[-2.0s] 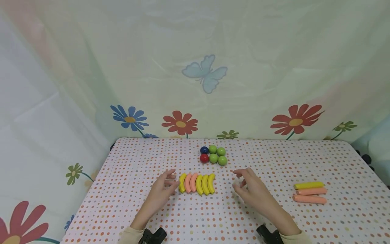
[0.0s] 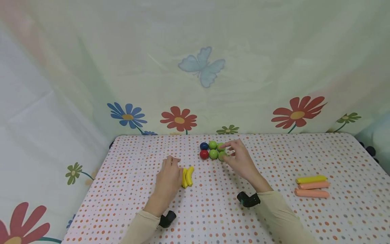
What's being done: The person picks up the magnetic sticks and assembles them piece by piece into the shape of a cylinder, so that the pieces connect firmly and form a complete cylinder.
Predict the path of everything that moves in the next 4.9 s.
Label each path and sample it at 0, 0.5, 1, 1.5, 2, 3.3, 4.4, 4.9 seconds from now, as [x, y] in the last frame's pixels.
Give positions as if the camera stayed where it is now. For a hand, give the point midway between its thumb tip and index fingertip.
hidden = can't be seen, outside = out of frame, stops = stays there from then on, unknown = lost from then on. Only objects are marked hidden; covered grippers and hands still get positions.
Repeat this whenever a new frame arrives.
yellow curved magnetic stick: [189, 176] [196, 173] [202, 179] [211, 177] [214, 178] [234, 176] [233, 173] [227, 172]
green magnetic ball: [222, 156] [224, 159] [228, 168] [226, 177] [224, 179] [249, 179] [248, 178] [241, 177]
green magnetic ball: [213, 154] [213, 154] [213, 154] [213, 154] [213, 154] hidden [214, 174] [211, 178]
left hand: [189, 166] [204, 174] [210, 180] [220, 179] [223, 180] [227, 154] [224, 175] [222, 179]
right hand: [230, 154] [230, 159] [235, 169] [232, 179] [231, 181] [252, 181] [252, 178] [246, 178]

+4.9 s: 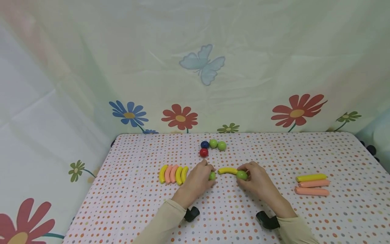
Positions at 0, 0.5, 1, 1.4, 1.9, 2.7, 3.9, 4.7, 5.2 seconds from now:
yellow curved magnetic stick: [228, 170] [226, 170] [226, 175] [225, 175] [234, 174] [237, 174] [233, 175] [229, 174] [235, 179]
yellow curved magnetic stick: [184, 174] [184, 174] [184, 174] [184, 174] [184, 174] [193, 177] [209, 174] stops
green magnetic ball: [242, 176] [240, 175] [237, 186] [235, 189] [244, 189] [246, 189] [242, 191] [241, 192] [241, 195]
green magnetic ball: [212, 176] [215, 174] [214, 174] [212, 175] [220, 172] [224, 172] [220, 173] stops
left hand: [223, 177] [224, 177] [225, 177] [223, 176] [200, 164] [203, 177] [218, 176] stops
right hand: [246, 176] [244, 177] [241, 177] [232, 176] [241, 176] [245, 176] [241, 177] [226, 174] [225, 177]

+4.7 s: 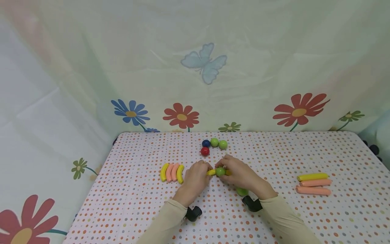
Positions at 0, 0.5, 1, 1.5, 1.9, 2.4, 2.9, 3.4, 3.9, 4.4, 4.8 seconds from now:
yellow curved magnetic stick: [230, 173] [236, 178] [242, 183] [248, 188] [249, 188] [249, 189] [250, 189] [249, 189] [247, 190] [243, 191] [243, 191]
yellow curved magnetic stick: [210, 173] [210, 174] [214, 171] [226, 165] [228, 164] [228, 164] [228, 164] [228, 164] [227, 166] stops
green magnetic ball: [242, 190] [242, 193] [244, 197] [244, 198] [244, 199] [244, 198] [243, 199] [243, 199] [240, 201] [234, 202] [234, 202]
green magnetic ball: [220, 171] [221, 173] [228, 172] [240, 170] [241, 170] [241, 170] [241, 171] [241, 171] [240, 172] [237, 173] [235, 177]
red magnetic ball: [205, 151] [205, 151] [205, 151] [205, 151] [207, 154] [210, 164] [211, 166] stops
left hand: [219, 174] [219, 175] [216, 168] [213, 153] [216, 155] [219, 166] [221, 167] [222, 168] [224, 170] [225, 169] [212, 167]
right hand: [227, 173] [227, 175] [233, 174] [244, 172] [246, 172] [246, 172] [246, 172] [246, 172] [244, 173] [241, 174] [236, 168]

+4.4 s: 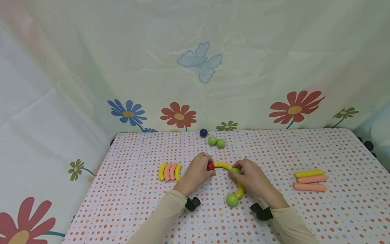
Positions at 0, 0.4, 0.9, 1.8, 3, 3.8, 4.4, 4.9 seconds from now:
yellow curved magnetic stick: [241, 189] [241, 188] [241, 188] [241, 189] [214, 198] [210, 196] [214, 197] [214, 197]
yellow curved magnetic stick: [177, 172] hidden hidden [201, 171] [199, 174] [199, 175] [199, 181] [200, 177]
green magnetic ball: [232, 200] [232, 199] [232, 200] [232, 199] [205, 195] [200, 190] stops
green magnetic ball: [235, 171] [233, 175] hidden hidden [232, 181] [229, 185] [227, 188] [227, 188]
left hand: [223, 167] [210, 166] [192, 169] [210, 173] [212, 171] [212, 171] [222, 167] [220, 167]
right hand: [239, 172] [234, 167] [233, 167] [233, 166] [212, 197] [212, 182] [230, 173] [231, 177]

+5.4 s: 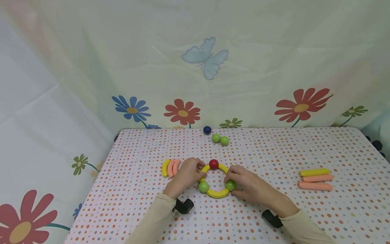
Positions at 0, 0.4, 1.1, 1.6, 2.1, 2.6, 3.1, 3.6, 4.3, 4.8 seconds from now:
yellow straight magnetic stick: [314, 172] [314, 172] [314, 172] [314, 172] [313, 172] [306, 167] [241, 156] [226, 152] [214, 150] [214, 153]
left hand: [214, 171] [215, 171] [215, 171] [215, 170] [215, 170] [215, 171] [218, 167] [225, 164] [217, 169] [217, 170]
right hand: [237, 189] [237, 189] [234, 180] [267, 166] [318, 171] [310, 168] [247, 159] [233, 155] [222, 148] [222, 151]

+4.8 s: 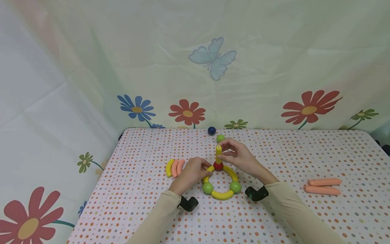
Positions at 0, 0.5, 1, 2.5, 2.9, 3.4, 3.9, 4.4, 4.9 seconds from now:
pink straight magnetic stick: [324, 182] [324, 182] hidden [270, 175] [239, 174] [237, 176] stops
right hand: [227, 152] [230, 152] [286, 165] [274, 175] [248, 173] [243, 176] [242, 177] [243, 178] [249, 172]

